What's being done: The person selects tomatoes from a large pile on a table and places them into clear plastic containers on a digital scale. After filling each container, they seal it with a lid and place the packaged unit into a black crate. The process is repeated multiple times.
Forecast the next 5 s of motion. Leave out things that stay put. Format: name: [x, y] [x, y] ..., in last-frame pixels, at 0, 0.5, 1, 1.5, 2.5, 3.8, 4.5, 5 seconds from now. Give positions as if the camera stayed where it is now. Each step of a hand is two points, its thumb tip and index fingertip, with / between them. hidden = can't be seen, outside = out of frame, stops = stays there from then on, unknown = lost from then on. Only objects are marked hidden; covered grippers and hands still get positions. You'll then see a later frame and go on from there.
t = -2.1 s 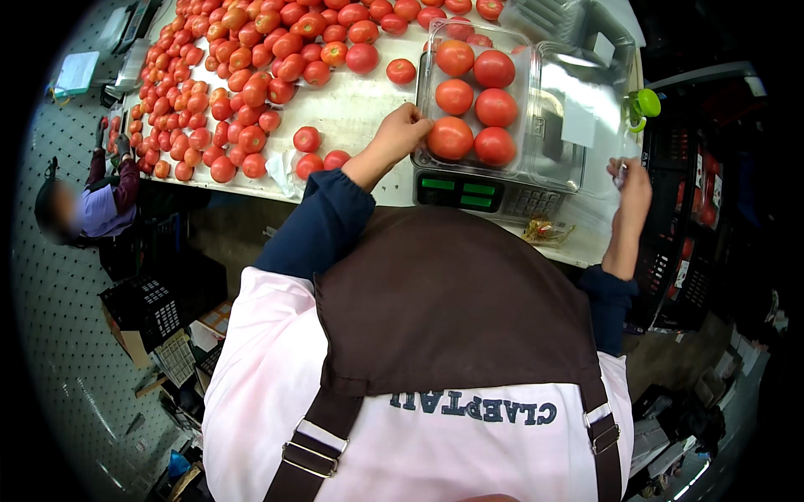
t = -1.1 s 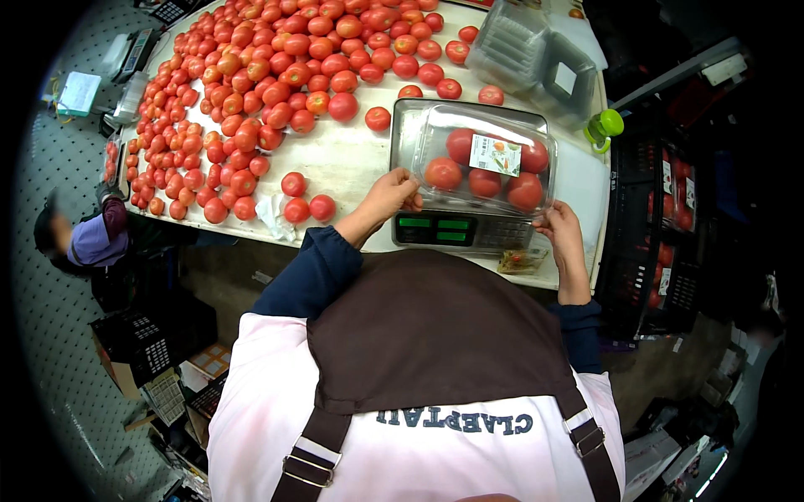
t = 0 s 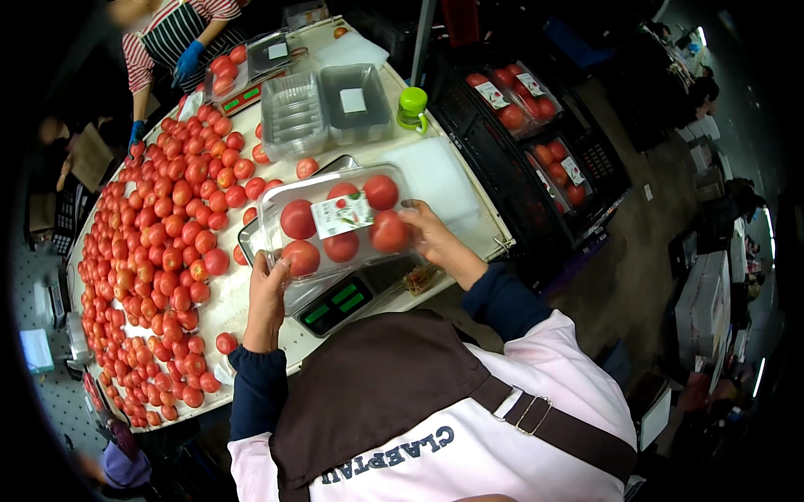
clear clamshell container of tomatoes: [337, 221] [551, 146] [564, 154] [569, 165] stops
clear clamshell container with label: hidden hidden hidden [298, 113] [287, 221] [275, 247] [282, 239] [276, 236]
white foam liner sheet: hidden hidden hidden hidden hidden [286, 193] [287, 159] [457, 180]
left hand: [283, 258]/[282, 250] [277, 259]/[286, 251] [245, 313]/[252, 304] [243, 360]/[246, 355] [314, 290]/[294, 269] [300, 299]/[286, 282] [324, 289]/[310, 273] [309, 293]/[301, 277]
right hand: [401, 208]/[396, 211] [594, 185]/[582, 179] [588, 146]/[604, 145] [324, 138]/[320, 117] [333, 257]/[331, 256] [297, 236]/[291, 228] [325, 150]/[334, 148] [476, 180]/[483, 179]

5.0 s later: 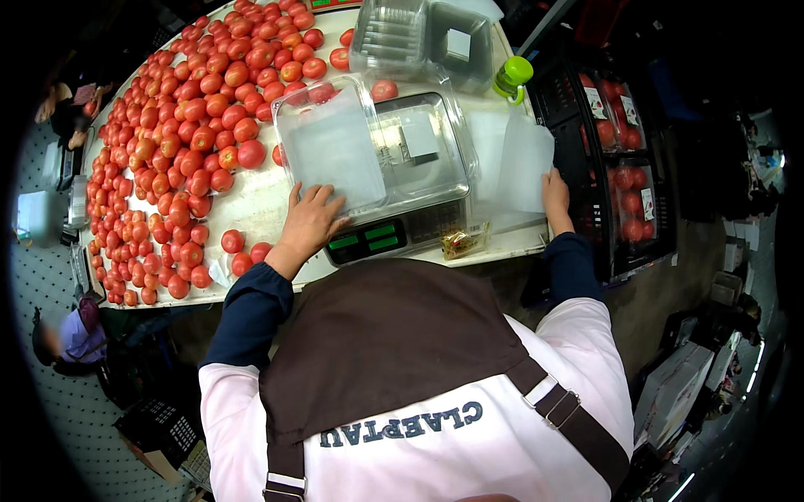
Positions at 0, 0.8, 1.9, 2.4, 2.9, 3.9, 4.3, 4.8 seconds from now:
red tomato: [241, 264] [241, 264] [252, 264] [262, 240] [316, 188] [328, 194] stops
red tomato: [261, 254] [261, 254] [279, 248] [240, 227] [365, 183] [368, 192] stops
red tomato: [232, 241] [232, 241] [232, 241] [232, 241] [232, 241] [284, 185] [279, 198] [271, 219]
red tomato: [279, 154] [279, 154] [279, 154] [279, 154] [279, 154] [279, 154] [286, 152] [263, 183]
left hand: [343, 219]/[341, 199] [344, 221]/[342, 202] [294, 255]/[270, 249] [215, 234]/[259, 211] [376, 199]/[347, 179] [295, 186]/[278, 171] [304, 166]/[283, 144] [256, 179]/[283, 181]
right hand: [544, 172]/[550, 174] [470, 132]/[474, 113] [348, 174]/[341, 163] [384, 157]/[379, 147] [410, 164]/[404, 155] [426, 163]/[419, 158] [433, 167]/[426, 162] [410, 171]/[404, 164]

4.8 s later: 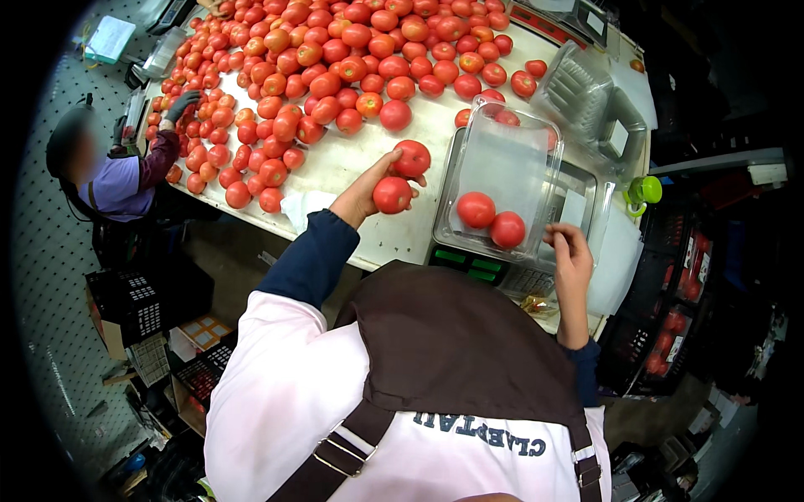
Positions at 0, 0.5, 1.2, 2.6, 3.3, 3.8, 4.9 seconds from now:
red tomato: [392, 195] [443, 230] [481, 177] stops
red tomato: [411, 158] [520, 205] [517, 193] stops
red tomato: hidden hidden hidden hidden [349, 186] [349, 185] [503, 137]
red tomato: hidden hidden hidden hidden [319, 138] [347, 127] [542, 150]
small red tomato: [349, 120] [349, 120] [349, 120] [344, 121] [364, 143] stops
left hand: [401, 148]/[421, 164] [458, 177]/[472, 203] [450, 159]/[454, 147] [345, 124]/[340, 100] [350, 168]/[332, 157] [356, 124]/[339, 126] [500, 158]/[506, 116]
right hand: [554, 237]/[550, 227] [508, 219]/[520, 183] [561, 216]/[564, 202] [511, 206]/[513, 192] [477, 194]/[473, 186] [468, 191]/[462, 184] [531, 161]/[557, 136]

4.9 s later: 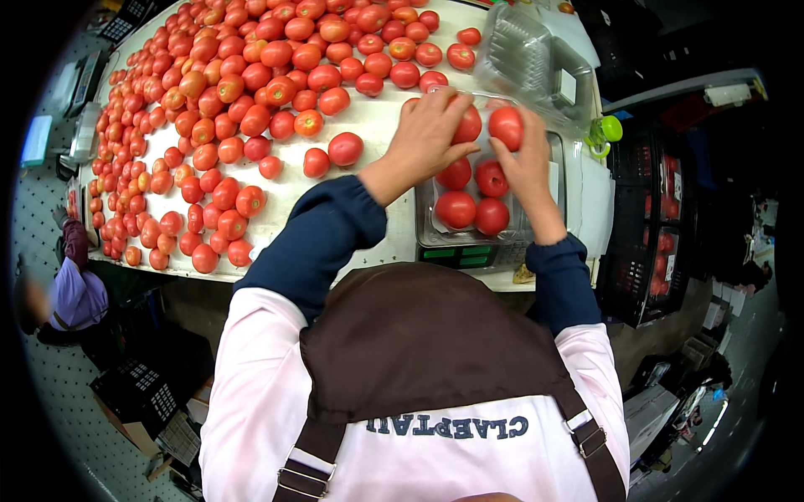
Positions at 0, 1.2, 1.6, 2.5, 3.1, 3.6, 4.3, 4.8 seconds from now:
clear clamshell container with label: [475, 169] [496, 179] [523, 174] [502, 181] [532, 193] [674, 257] [661, 262] [654, 284]
red tomato: [456, 210] [497, 227] hidden hidden hidden hidden hidden hidden
red tomato: [491, 216] [526, 222] hidden hidden hidden hidden hidden hidden
red tomato: [454, 173] [481, 187] hidden hidden hidden hidden hidden hidden
red tomato: [491, 178] [516, 185] hidden hidden hidden hidden hidden hidden
red tomato: [465, 124] [466, 142] hidden hidden hidden hidden hidden hidden
red tomato: [506, 127] [507, 145] hidden hidden hidden hidden hidden hidden
left hand: [466, 146]/[464, 102] [460, 203]/[458, 209] [473, 138]/[450, 107] [433, 214]/[434, 222] [488, 203]/[476, 189] [552, 256]/[550, 242] [440, 250]/[439, 246] [454, 262]/[451, 262]
right hand: [498, 141]/[518, 109] [588, 209]/[568, 196] [543, 231]/[547, 215] [547, 225]/[543, 231] [576, 218]/[566, 215] [671, 300]/[667, 284] [656, 277]/[660, 278] [647, 338]/[650, 338]

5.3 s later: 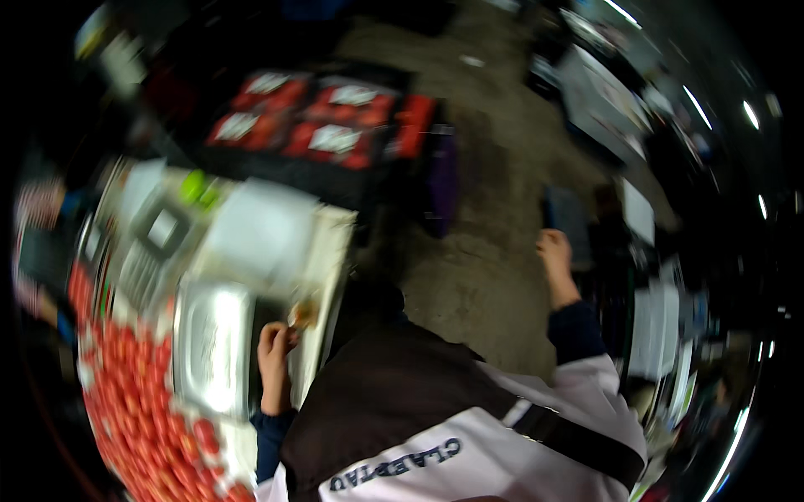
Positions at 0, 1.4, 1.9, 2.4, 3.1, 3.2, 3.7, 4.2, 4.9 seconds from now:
clear clamshell container of tomatoes: [352, 102] [352, 102] [365, 113] [406, 87] [489, 164] [486, 171] [527, 199] [555, 180] [596, 170]
clear clamshell container with label: [333, 142] [333, 142] [353, 144] [404, 117] [493, 191] [488, 199] [506, 216] [591, 233] [582, 154]
black plastic crate: [301, 119] [308, 130] [309, 131] [357, 115] [441, 171] [438, 177] [476, 180] [552, 215] [564, 143]
left hand: [284, 328]/[289, 330] [347, 179]/[354, 174] [360, 171]/[364, 167] [438, 143]/[446, 130] [363, 108]/[360, 114] [364, 108]/[360, 112] [417, 103]/[412, 106] [529, 138]/[523, 135] [532, 81]/[528, 82]
right hand: [544, 235]/[543, 232] [433, 135]/[427, 134] [410, 122]/[414, 125] [474, 90]/[479, 94] [544, 186]/[547, 194] [541, 193]/[543, 201] [560, 241]/[560, 249] [590, 311]/[587, 317] [614, 194]/[615, 198]

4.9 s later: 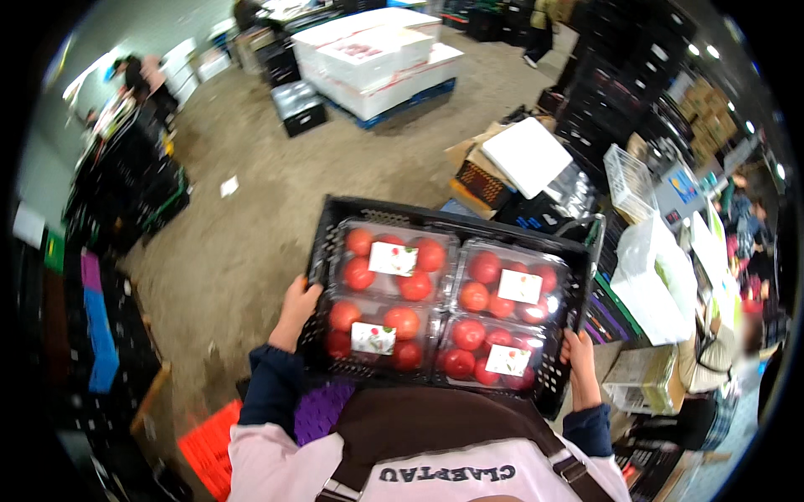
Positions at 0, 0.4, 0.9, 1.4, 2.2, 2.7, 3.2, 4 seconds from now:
clear clamshell container of tomatoes: [510, 285] [431, 159] [407, 99] [438, 63] [499, 56] [526, 52] [546, 57] [560, 68]
clear clamshell container with label: [491, 356] [435, 219] [399, 138] [427, 87] [481, 63] [513, 58] [533, 60] [551, 70]
black plastic crate: [443, 307] [380, 202] [366, 126] [403, 79] [472, 57] [502, 53] [523, 54] [541, 64]
left hand: [318, 286]/[316, 288] [269, 207]/[267, 210] [282, 112]/[281, 114] [338, 59]/[336, 60] [435, 29]/[434, 29] [468, 27]/[468, 27] [496, 28]/[496, 28] [519, 38]/[518, 38]
right hand: [567, 331]/[571, 337] [488, 187]/[493, 192] [449, 123]/[453, 126] [468, 83]/[470, 86] [513, 70]/[514, 70] [539, 64]/[540, 65] [556, 67]/[557, 69] [570, 76]/[571, 77]

